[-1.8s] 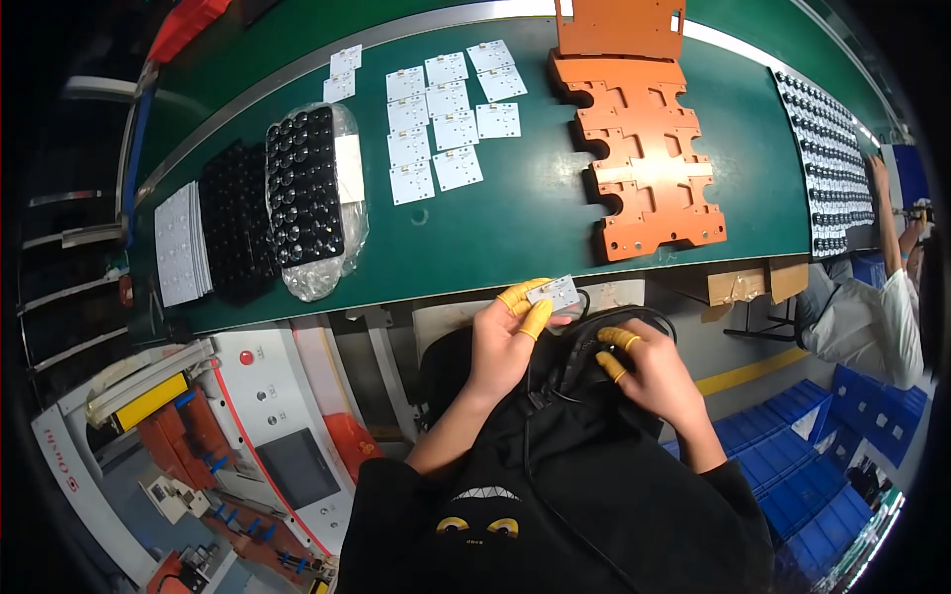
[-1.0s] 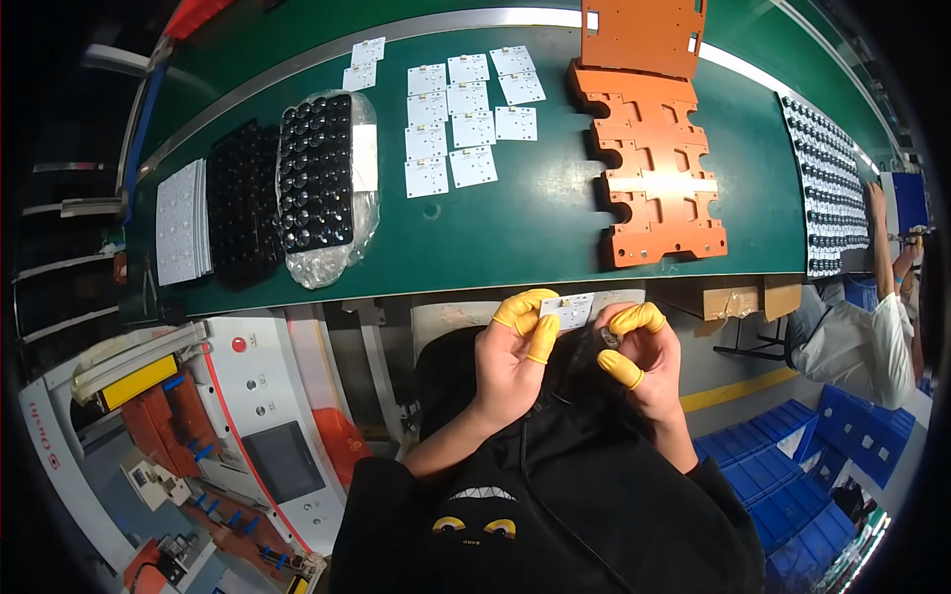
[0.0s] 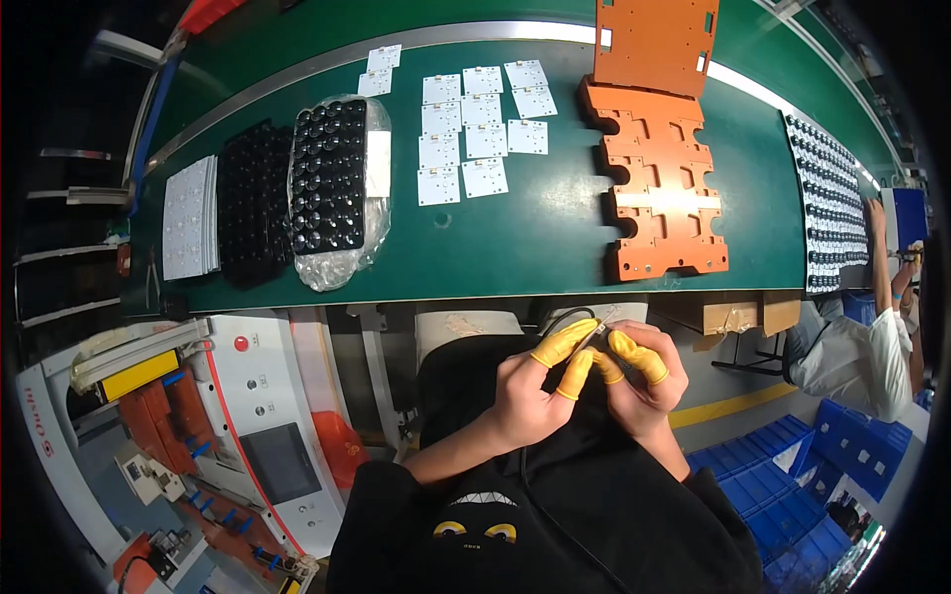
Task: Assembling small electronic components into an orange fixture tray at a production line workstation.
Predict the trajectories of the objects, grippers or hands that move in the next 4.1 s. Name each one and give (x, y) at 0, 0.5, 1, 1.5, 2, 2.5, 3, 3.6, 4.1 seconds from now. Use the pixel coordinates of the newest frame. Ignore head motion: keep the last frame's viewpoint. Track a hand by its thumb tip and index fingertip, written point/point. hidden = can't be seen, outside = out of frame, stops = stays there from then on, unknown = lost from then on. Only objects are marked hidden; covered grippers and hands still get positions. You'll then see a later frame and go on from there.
small white circuit board: (591, 333) (576, 328) (600, 310) (615, 187) (617, 121) (615, 121) (616, 120) (616, 123) (617, 129)
left hand: (585, 359)/(584, 325) (579, 350)/(568, 313) (569, 336)/(562, 305) (581, 209)/(585, 199) (576, 145)/(591, 144) (589, 136)/(591, 143) (600, 130)/(599, 138) (603, 134)/(597, 148) (582, 162)/(555, 142)
right hand: (596, 353)/(616, 336) (589, 353)/(600, 331) (581, 335)/(602, 317) (596, 253)/(609, 227) (600, 174)/(607, 150) (595, 174)/(603, 139) (603, 172)/(612, 135) (612, 168)/(614, 136) (687, 179)/(705, 161)

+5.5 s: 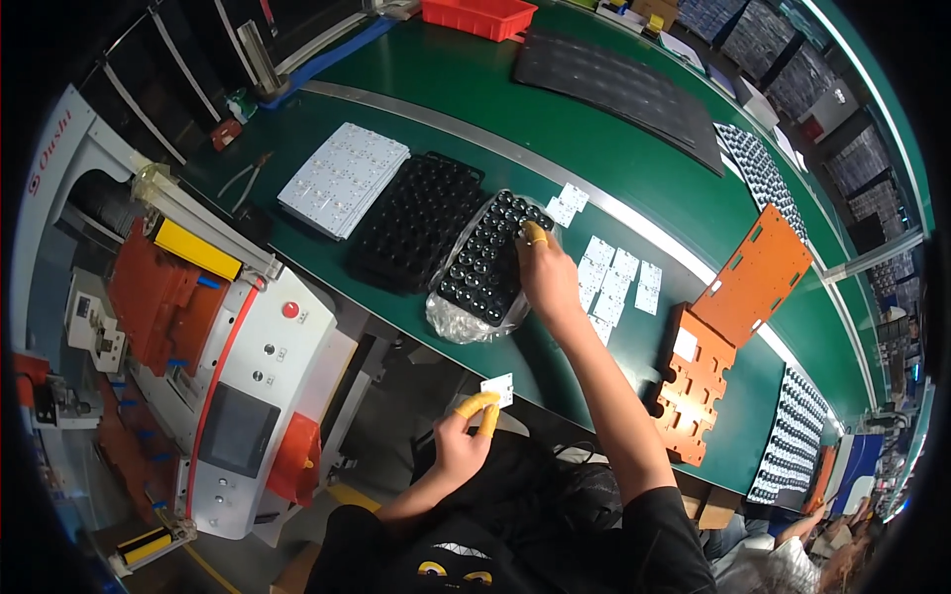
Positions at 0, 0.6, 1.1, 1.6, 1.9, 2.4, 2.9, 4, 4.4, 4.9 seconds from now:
small white circuit board: (498, 391) (588, 404) (619, 420) (621, 422) (626, 458) (706, 411) (717, 367) stops
small white circuit board: (646, 298) (646, 298) (646, 298) (646, 298) (646, 298) (646, 298) (646, 298) (577, 422) (528, 418) (535, 379)
small black round lens: (528, 238) (599, 426) (607, 437) (609, 435) (607, 460) hidden hidden hidden hidden hidden
small black round lens: hidden hidden hidden hidden hidden hidden hidden hidden (523, 219) (568, 348)
left hand: (493, 412)/(490, 392) (564, 420)/(571, 397) (590, 437)/(600, 414) (600, 445)/(608, 416) (598, 459)/(613, 441) (610, 438)/(626, 410) (623, 444)/(635, 408) (562, 441)/(575, 428) (513, 427)/(524, 418) (530, 391)/(528, 365)
right hand: (522, 246)/(529, 231) (593, 441)/(608, 417) (597, 451)/(618, 440) (606, 445)/(622, 433) (627, 452)/(611, 445) (704, 414)/(698, 413) (720, 368)/(714, 378) (542, 263)/(544, 242) (522, 234)/(528, 233) (566, 359)/(570, 335)

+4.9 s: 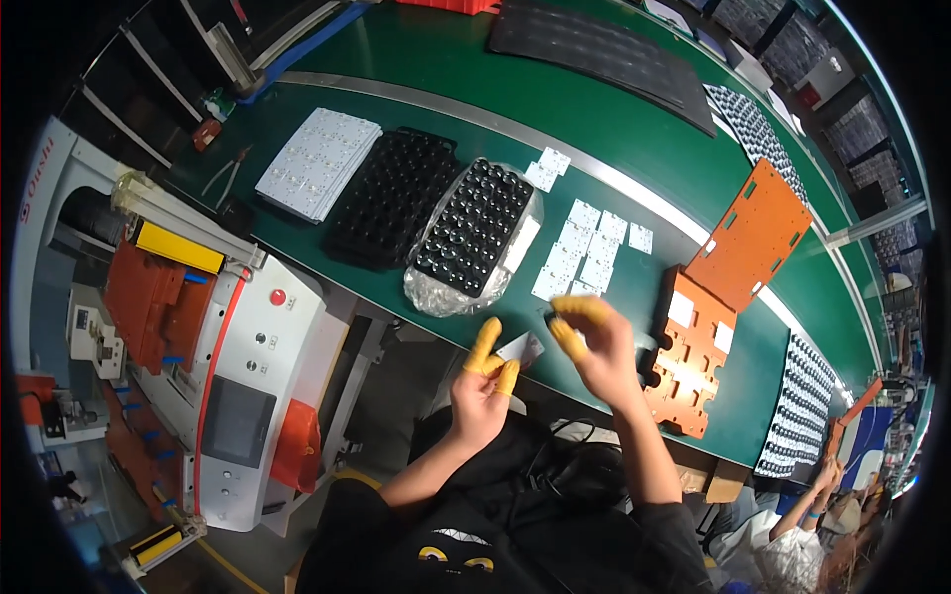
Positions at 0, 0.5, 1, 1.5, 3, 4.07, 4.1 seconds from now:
small white circuit board: (519, 352) (588, 378) (599, 385) (610, 421) (711, 370) stops
small white circuit board: (640, 238) (640, 238) (640, 238) (640, 238) (620, 342) (471, 376) (471, 374)
small black round lens: (553, 318) (590, 393) (592, 395) (591, 419) hidden hidden hidden
left hand: (515, 364)/(513, 338) (566, 395)/(571, 366) (581, 411)/(582, 378) (580, 426)/(590, 401) (620, 372)/(614, 351) (477, 401)/(477, 382) (476, 396)/(477, 375)
right hand: (550, 330)/(554, 304) (579, 411)/(599, 390) (590, 410)/(608, 391) (614, 423)/(608, 406) (717, 367)/(725, 357) (451, 289)/(452, 271) (458, 294)/(459, 276)

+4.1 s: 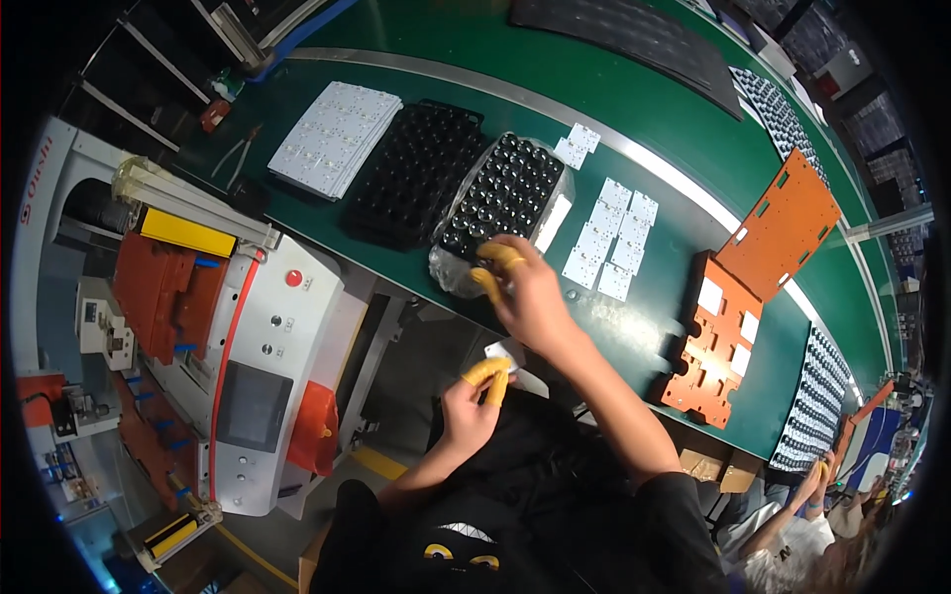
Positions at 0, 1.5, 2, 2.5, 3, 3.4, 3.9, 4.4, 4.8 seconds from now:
small white circuit board: (502, 358) (647, 401) (668, 408) (686, 367) (697, 327) (696, 318) stops
small white circuit board: (614, 282) (614, 282) (614, 282) (614, 282) (614, 282) (614, 282) (616, 281) (578, 369) (501, 369)
small black round lens: (483, 263) (627, 408) (651, 422) hidden hidden hidden hidden hidden hidden
left hand: (505, 379)/(507, 358) (621, 424)/(626, 389) (636, 439)/(654, 418) (663, 369)/(658, 357) (683, 331)/(664, 335) (682, 317)/(663, 326) (637, 332)/(632, 298) (552, 393)/(568, 381) (498, 387)/(496, 374)
right hand: (490, 274)/(492, 255) (641, 421)/(648, 405) (639, 436)/(640, 427) (709, 407)/(708, 396) (716, 389)/(710, 395) (708, 383)/(704, 392) (730, 379)/(733, 381) (546, 274)/(544, 253) (476, 247)/(483, 229)

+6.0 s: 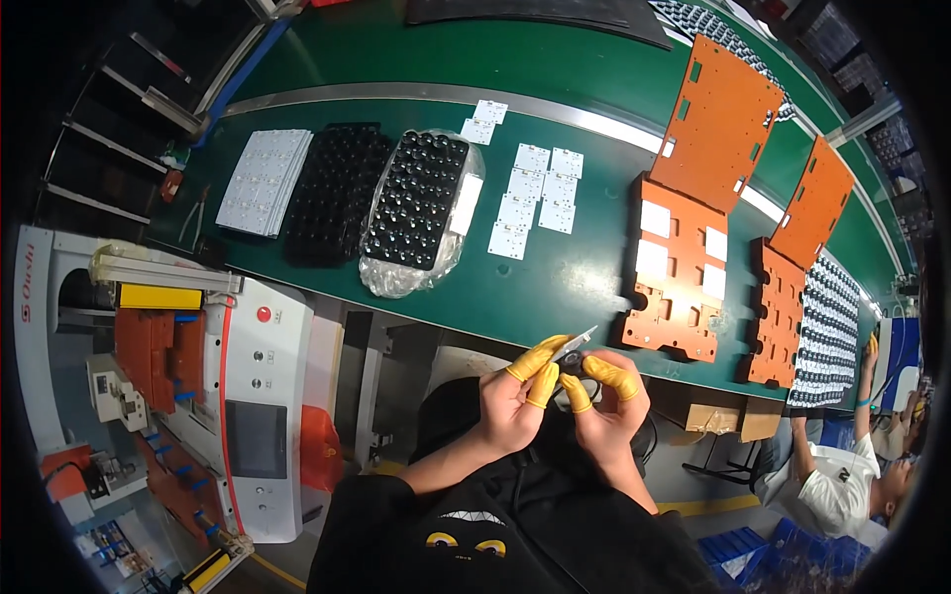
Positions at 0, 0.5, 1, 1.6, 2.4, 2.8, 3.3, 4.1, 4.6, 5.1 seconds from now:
small white circuit board: (574, 343) (571, 349) (613, 380) (640, 303) (639, 303) (644, 299) stops
small white circuit board: (556, 215) (556, 215) (556, 215) (556, 215) (556, 215) (556, 215) (561, 214) (542, 318) (519, 321) (580, 336)
small black round lens: (572, 362) (565, 364) (607, 388) hidden hidden hidden hidden hidden hidden hidden
small black round lens: hidden hidden hidden hidden hidden hidden hidden hidden (558, 255) (590, 361)
left hand: (549, 369)/(555, 338) (562, 370)/(555, 339) (599, 407)/(602, 377) (631, 306)/(612, 308) (622, 298)/(604, 279) (633, 299)/(621, 286) (586, 268)/(579, 237) (538, 347)/(536, 320) (503, 347)/(510, 330) (561, 360)/(554, 338)
right hand: (566, 381)/(585, 362) (573, 379)/(587, 358) (617, 382)/(608, 389) (707, 358)/(688, 355) (628, 345)/(630, 332) (637, 334)/(645, 309) (641, 326)/(648, 311) (456, 151)/(455, 126) (549, 266)/(563, 236) (584, 381)/(604, 354)

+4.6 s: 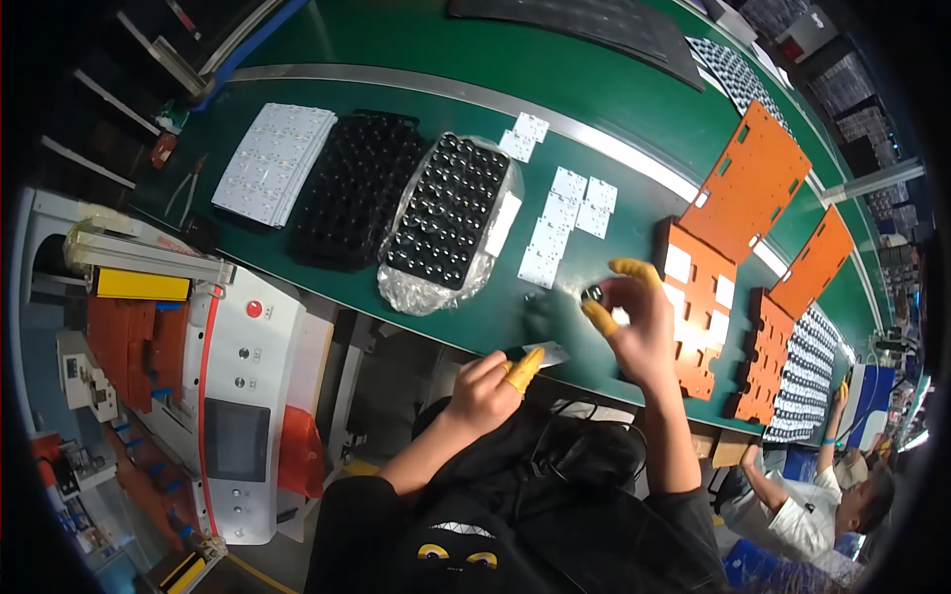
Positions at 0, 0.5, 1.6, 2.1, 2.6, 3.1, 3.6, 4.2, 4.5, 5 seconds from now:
orange hinged fixture tray: (697, 293) (697, 293) (697, 293) (697, 293) (697, 293) (697, 293) (698, 303) (714, 326) (689, 318) (684, 352)
small white circuit board: (547, 355) (607, 377) (626, 406) (622, 470) (714, 386) (708, 364) (711, 368) hidden hidden hidden
small black round lens: (593, 294) (608, 397) (607, 417) hidden hidden hidden hidden hidden hidden hidden
left hand: (519, 374)/(530, 359) (580, 394)/(578, 373) (595, 421)/(605, 395) (579, 457)/(613, 453) (581, 369)/(595, 349) (575, 352)/(588, 331) stops
right hand: (583, 304)/(599, 275) (600, 416)/(622, 392) (603, 424)/(613, 409) (612, 448)/(586, 448) (702, 392)/(698, 392) (701, 366)/(698, 366) (773, 227)/(761, 222) (738, 408)/(736, 386) (714, 367)/(717, 358) (687, 377)/(682, 371)

